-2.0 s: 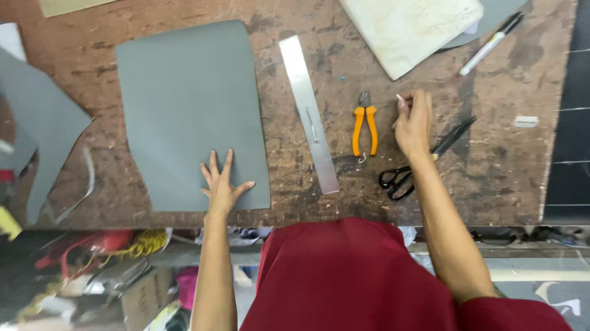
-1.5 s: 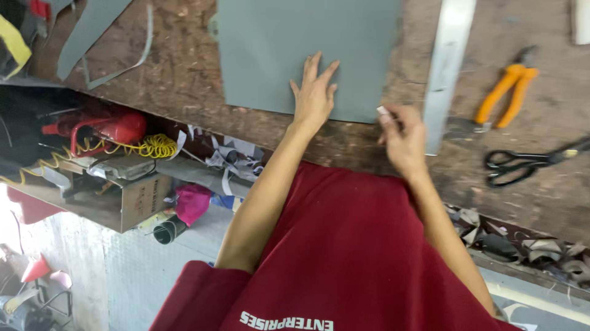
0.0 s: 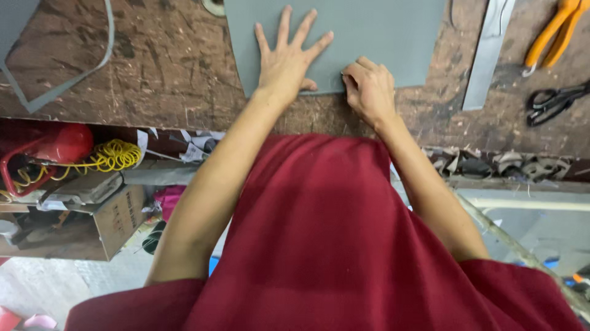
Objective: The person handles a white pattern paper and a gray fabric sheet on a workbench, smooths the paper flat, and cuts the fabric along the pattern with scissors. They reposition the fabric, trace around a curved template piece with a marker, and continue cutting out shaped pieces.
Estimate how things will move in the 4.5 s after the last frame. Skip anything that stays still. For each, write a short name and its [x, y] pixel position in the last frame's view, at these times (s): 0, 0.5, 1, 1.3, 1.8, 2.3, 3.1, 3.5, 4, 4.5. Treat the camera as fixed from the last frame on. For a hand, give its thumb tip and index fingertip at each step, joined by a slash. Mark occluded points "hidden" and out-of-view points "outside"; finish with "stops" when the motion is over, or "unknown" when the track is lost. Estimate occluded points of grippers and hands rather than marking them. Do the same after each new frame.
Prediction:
rectangular gray fabric sheet with white backing: [336, 35] [336, 35] [336, 35] [336, 35] [336, 35] [336, 35] [336, 35] outside outside outside
small white chalk piece: hidden [344, 65] [365, 73] [366, 76] [347, 56] [370, 51] [407, 44] hidden hidden hidden
left hand: [311, 89]/[332, 34] [318, 93]/[333, 28] [345, 91]/[367, 30] [346, 94]/[374, 41] [340, 88]/[359, 28] [337, 86]/[358, 23] [342, 82]/[353, 24] outside outside outside
right hand: [346, 81]/[346, 80] [351, 69]/[351, 62] [368, 78]/[371, 76] [369, 82]/[371, 81] [354, 65]/[355, 60] [356, 55]/[359, 54] [413, 51]/[417, 50] [434, 37]/[438, 40] [418, 23]/[447, 23] [405, 28]/[411, 31]

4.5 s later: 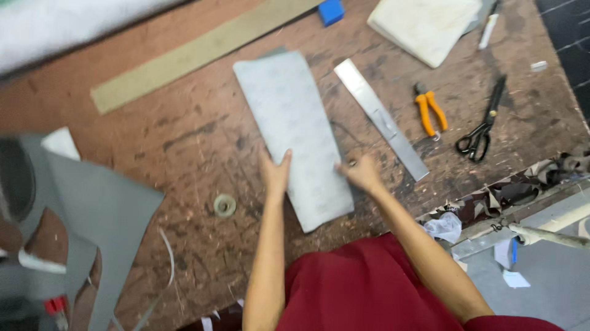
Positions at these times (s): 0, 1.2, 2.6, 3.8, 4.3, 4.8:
rectangular gray fabric sheet with white backing: [293, 140] outside outside outside outside outside
left hand: [290, 152]/[268, 141] [331, 84]/[315, 73] outside outside unknown
right hand: [338, 162]/[345, 159] outside outside outside outside outside/[537, 0]

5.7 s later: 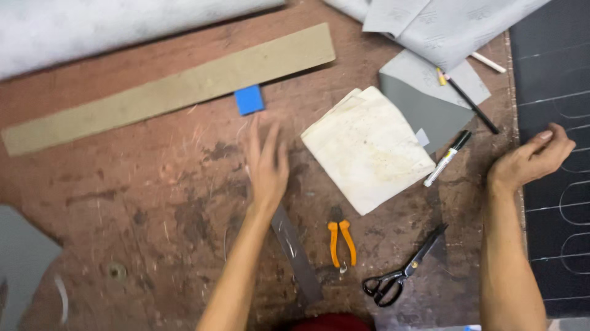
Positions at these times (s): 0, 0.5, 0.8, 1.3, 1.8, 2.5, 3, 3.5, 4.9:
large irregular gray fabric offcut: [23, 262] [23, 262] [23, 262] [23, 262] [10, 246] [50, 240] [57, 237] [94, 252] [88, 251]
round metal weight: [117, 272] [117, 272] [117, 272] [117, 272] [122, 270] [130, 267] [154, 260] [190, 250] [190, 250]
left hand: [283, 146]/[279, 123] [208, 309]/[195, 296] [212, 314]/[198, 303] outside [44, 271]/[40, 261] [78, 268]/[76, 259] [117, 272]/[103, 239] [168, 309]/[157, 278] [62, 319]/[51, 317]

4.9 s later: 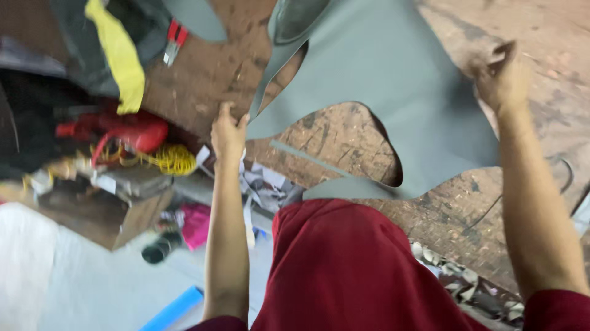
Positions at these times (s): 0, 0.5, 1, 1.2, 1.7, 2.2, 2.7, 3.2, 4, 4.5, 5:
large irregular gray fabric offcut: [392, 74] [372, 61] [355, 51] [349, 47] [330, 50] [369, 95] [376, 96] [381, 80] [361, 107] [363, 117] [367, 154]
long tapered gray fabric piece: [195, 17] [195, 17] [195, 17] [195, 17] [195, 17] [195, 17] [195, 17] [195, 17] [195, 17] [227, 45] [220, 55]
left hand: [248, 117]/[233, 106] [273, 183]/[269, 185] [280, 160]/[282, 152] [247, 93]/[239, 61] [274, 115]/[262, 70] [298, 131]/[303, 111] [376, 33]/[408, 14] outside [272, 110]/[272, 86] [253, 111]/[249, 79] [298, 153]/[307, 134]

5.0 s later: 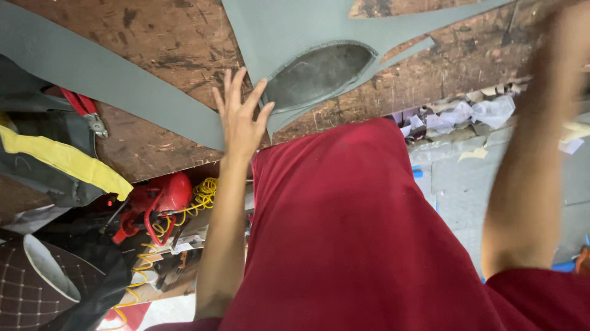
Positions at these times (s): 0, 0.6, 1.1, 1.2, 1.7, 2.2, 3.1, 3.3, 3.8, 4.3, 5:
left hand: [274, 106]/[266, 81] [275, 111]/[267, 85] [277, 111]/[267, 83] [276, 112]/[267, 84] [262, 106]/[254, 83] [277, 107]/[269, 108] [270, 103]/[267, 111] [270, 103]/[266, 110] [269, 103]/[265, 110] [305, 86]/[279, 79] [324, 81]/[282, 75]

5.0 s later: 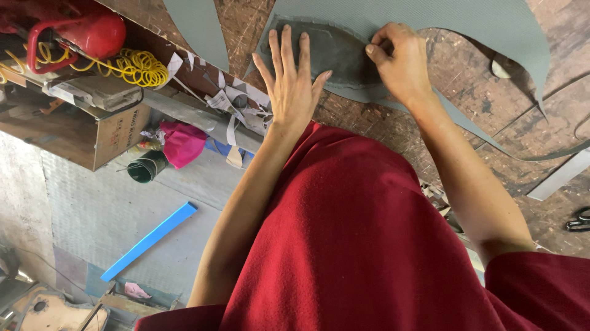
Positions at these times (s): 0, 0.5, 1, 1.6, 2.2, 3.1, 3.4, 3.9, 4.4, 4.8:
round metal weight: [501, 69] [501, 69] [501, 69] [501, 69] [521, 69] [359, 59] [360, 60] [359, 59] [364, 64] [363, 66]
left hand: [329, 74]/[302, 34] [328, 71]/[301, 32] [331, 72]/[306, 26] [335, 77]/[313, 25] [335, 78]/[328, 29] [335, 75]/[329, 25] [323, 77]/[322, 29] [310, 74]/[305, 35] [311, 74]/[306, 34] [288, 66]/[298, 36]
right hand: [370, 48]/[378, 44] [369, 46]/[376, 43] [368, 47]/[374, 38] [385, 78]/[382, 53] [506, 79]/[539, 55] [362, 69]/[366, 48] [378, 79]/[384, 51] [371, 77]/[364, 46] [382, 74]/[375, 49] [416, 62]/[421, 37]

